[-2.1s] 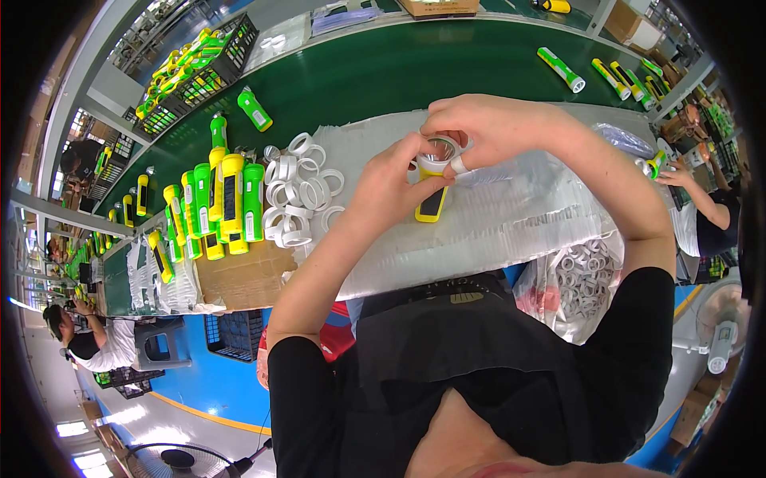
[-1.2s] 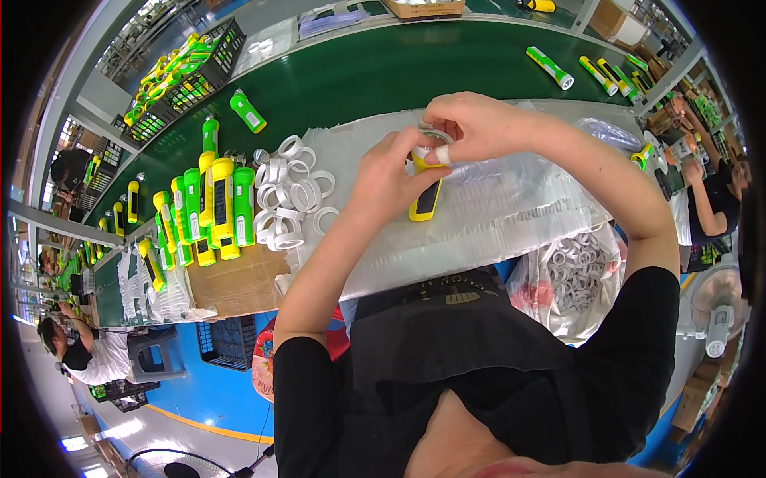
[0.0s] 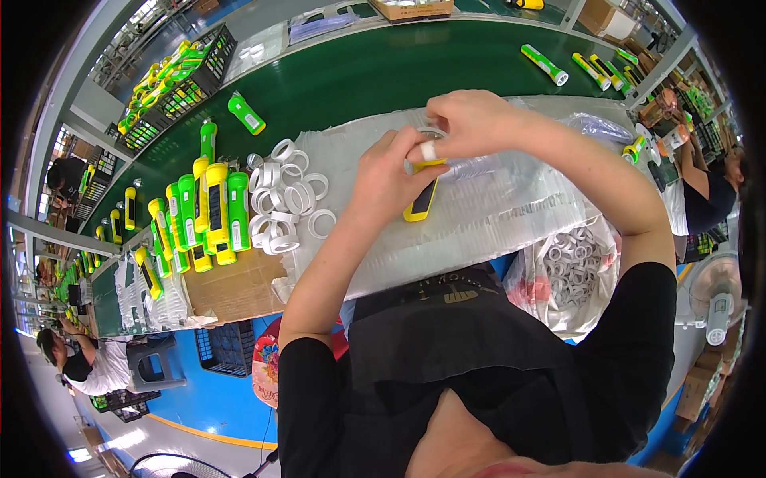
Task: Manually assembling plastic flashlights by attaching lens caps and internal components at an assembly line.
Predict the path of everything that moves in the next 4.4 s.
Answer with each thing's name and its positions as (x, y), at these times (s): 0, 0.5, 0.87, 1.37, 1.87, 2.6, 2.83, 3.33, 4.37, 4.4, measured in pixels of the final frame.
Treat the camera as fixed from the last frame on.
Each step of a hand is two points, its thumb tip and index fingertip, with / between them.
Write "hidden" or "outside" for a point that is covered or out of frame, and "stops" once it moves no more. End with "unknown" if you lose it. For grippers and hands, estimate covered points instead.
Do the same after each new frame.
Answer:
yellow and green flashlight: (421, 191) (419, 192) (420, 195) (421, 193) (419, 190) (428, 241) (420, 177) (421, 46) (499, 47) (499, 47)
yellow and green flashlight: (634, 149) (634, 149) (634, 149) (634, 149) (634, 149) (634, 149) (634, 149) (634, 149) (558, 183) (551, 186)
white lens ring: (429, 139) (425, 141) (427, 141) (425, 138) (420, 136) (393, 200) (388, 139) (425, 75) (525, 59) (525, 59)
left hand: (440, 166)/(423, 143) (438, 168)/(419, 145) (438, 165)/(421, 145) (440, 164)/(422, 142) (437, 165)/(414, 144) (414, 179)/(402, 157) (426, 120)/(416, 86) (448, 85)/(467, 65) (549, 193)/(574, 150) (540, 195)/(562, 150)
right hand: (428, 156)/(445, 128) (424, 155)/(438, 129) (422, 159)/(444, 132) (426, 150)/(451, 127) (414, 149)/(441, 126) (433, 269)/(418, 264) (441, 195)/(432, 177) (617, 160)/(636, 162) (599, 182)/(580, 165) (597, 176)/(575, 164)

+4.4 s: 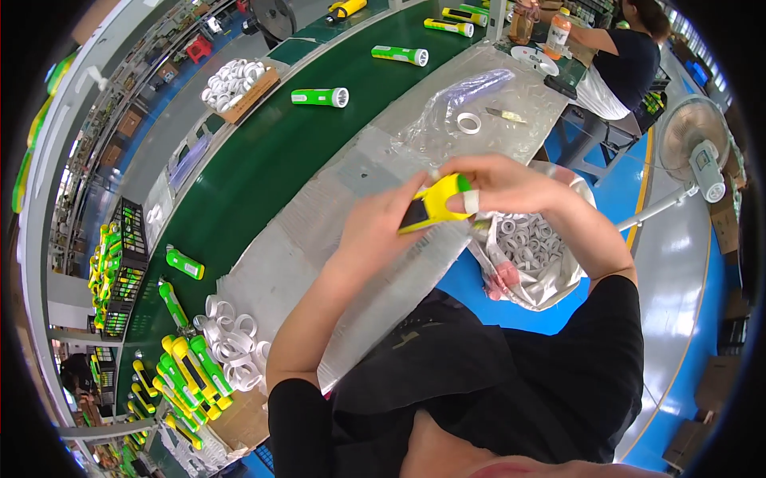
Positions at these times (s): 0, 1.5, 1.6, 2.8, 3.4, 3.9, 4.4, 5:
yellow and green flashlight: (433, 204) (304, 356) (304, 354) (315, 308) (351, 335) (337, 303) (326, 362) (351, 312)
left hand: (421, 226)/(413, 171) (327, 361)/(287, 346) (328, 361)/(288, 346) (345, 322)/(319, 305) (365, 350)/(326, 318) (357, 331)/(321, 310) (278, 352)/(289, 333) (295, 298)/(269, 281)

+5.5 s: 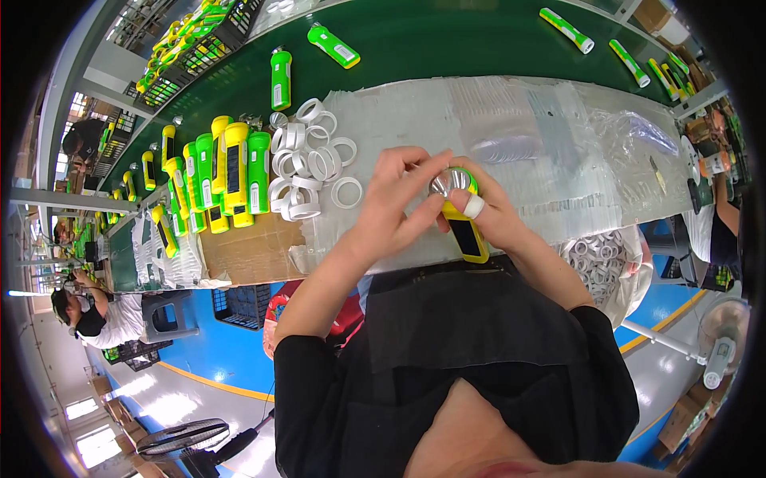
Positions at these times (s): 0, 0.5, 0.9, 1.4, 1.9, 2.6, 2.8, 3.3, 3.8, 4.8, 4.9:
yellow and green flashlight: (464, 221) (438, 233) (422, 170) (437, 172) (456, 178) (455, 186) (453, 184) (451, 191) (455, 195) (455, 230) (470, 175)
white lens ring: (347, 192) (347, 192) (368, 172) (409, 133) (463, 133) (466, 129) (464, 125) (463, 139) (471, 147) (502, 206) (507, 163)
left hand: (427, 193)/(443, 154) (425, 202)/(436, 170) (347, 210)/(366, 181) (419, 169)/(411, 142) (462, 174)/(454, 140) (475, 162)/(460, 133) (473, 158)/(456, 130) (476, 162)/(461, 133) (479, 165)/(467, 138) (466, 268)/(484, 223) (478, 199)/(482, 149)
right hand: (450, 188)/(435, 171) (422, 198)/(409, 182) (409, 161)/(405, 134) (412, 154)/(406, 123) (476, 154)/(462, 117) (463, 143)/(489, 121) (472, 143)/(491, 108) (463, 157)/(487, 121) (457, 172)/(480, 125) (490, 226)/(479, 162) (483, 156)/(473, 112)

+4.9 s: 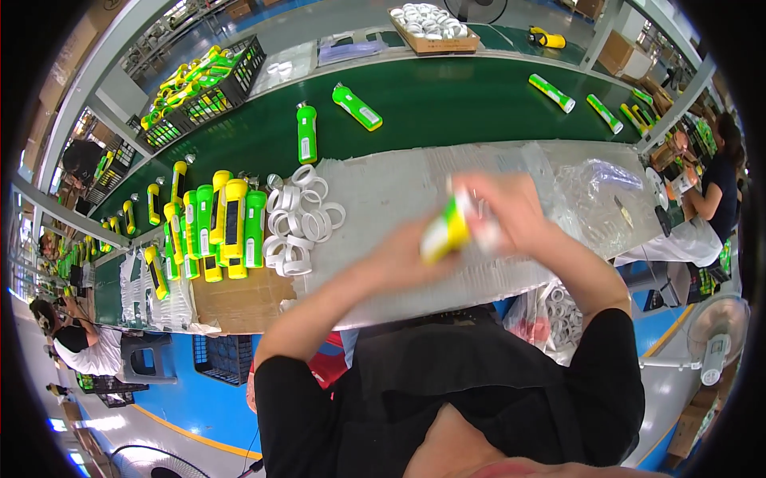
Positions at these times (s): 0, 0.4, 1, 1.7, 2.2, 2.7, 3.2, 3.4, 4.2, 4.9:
yellow and green flashlight: (448, 232) (460, 103) (545, 99) stops
green and yellow flashlight: (357, 108) (357, 108) (449, 137) (444, 310) (425, 280) (479, 225) (529, 232) (543, 236) (465, 268) (435, 217)
white lens ring: (478, 219) (499, 101) (559, 112) stops
pile of white rings: (299, 219) (299, 219) (299, 219) (299, 219) (303, 220) (358, 222) stops
left hand: (455, 254)/(458, 209) (411, 123)/(393, 92) (445, 212)/(448, 182) (409, 257)/(429, 245) (288, 180)/(286, 159) (390, 198)/(391, 182) (455, 216)/(455, 190) (453, 219)/(458, 190) (432, 245)/(449, 223) (339, 169)/(330, 163)
right hand: (459, 215)/(450, 178) (495, 102)/(496, 100) (451, 130)/(445, 139) (414, 265)/(400, 246) (447, 234)/(425, 223) (518, 197)/(495, 183) (533, 209)/(514, 192) (520, 218)/(505, 197) (434, 245)/(420, 227) (413, 200)/(408, 181)

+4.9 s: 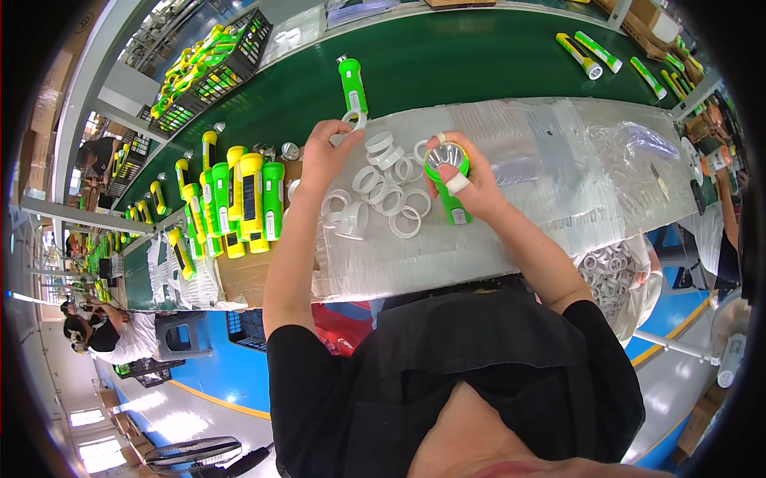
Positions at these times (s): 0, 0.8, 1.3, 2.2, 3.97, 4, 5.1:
green and yellow flashlight: (451, 189) (463, 197) (466, 200) (460, 104) (579, 50) stops
green and yellow flashlight: (352, 87) (352, 87) (352, 87) (352, 87) (518, 238) (524, 237) (489, 218)
white lens ring: (353, 122) (468, 160) (474, 151) (479, 85) (596, 65) stops
left hand: (360, 136)/(350, 130) (467, 196)/(461, 161) (485, 189)/(467, 159) (460, 128)/(450, 93) (495, 188)/(491, 154) (494, 181)/(484, 146) (466, 170)/(468, 145)
right hand: (436, 166)/(430, 145) (484, 179)/(476, 147) (476, 169)/(494, 136) (474, 78)/(468, 74) (526, 195)/(509, 179) (537, 190)/(520, 174) (492, 185)/(475, 168)

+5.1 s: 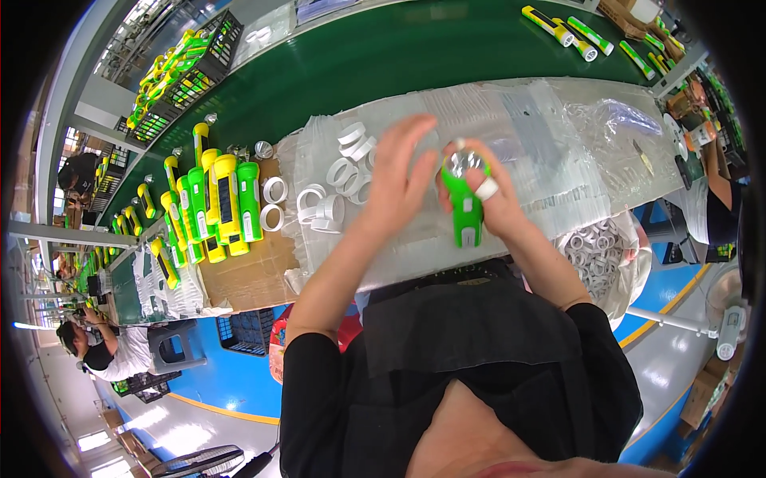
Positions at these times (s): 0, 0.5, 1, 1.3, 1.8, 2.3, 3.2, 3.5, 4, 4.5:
green and yellow flashlight: (464, 201) (437, 180) (444, 190) (448, 189) (451, 195) (454, 199) (509, 185) (416, 95) (474, 28) (483, 37)
yellow and green flashlight: (226, 196) (226, 196) (226, 196) (226, 196) (226, 196) (226, 196) (226, 196) (226, 196) (230, 170) (450, 204)
white lens ring: hidden (402, 134) (429, 147) (451, 145) (464, 151) (471, 145) (571, 156) (450, 77) (468, 68) (501, 52)
left hand: (437, 154)/(437, 129) (408, 167)/(400, 141) (436, 187)/(434, 155) (448, 184)/(447, 147) (468, 178)/(458, 148) (473, 172)/(466, 142) (490, 231)/(505, 136) (393, 125)/(382, 87) (246, 180)/(227, 156) (395, 152)/(380, 122)
right hand: (464, 167)/(446, 151) (419, 152)/(411, 131) (454, 143)/(433, 95) (464, 164)/(450, 125) (471, 172)/(479, 138) (463, 173)/(469, 134) (548, 173)/(521, 123) (443, 62)/(436, 65) (466, 43)/(469, 28) (452, 172)/(425, 156)

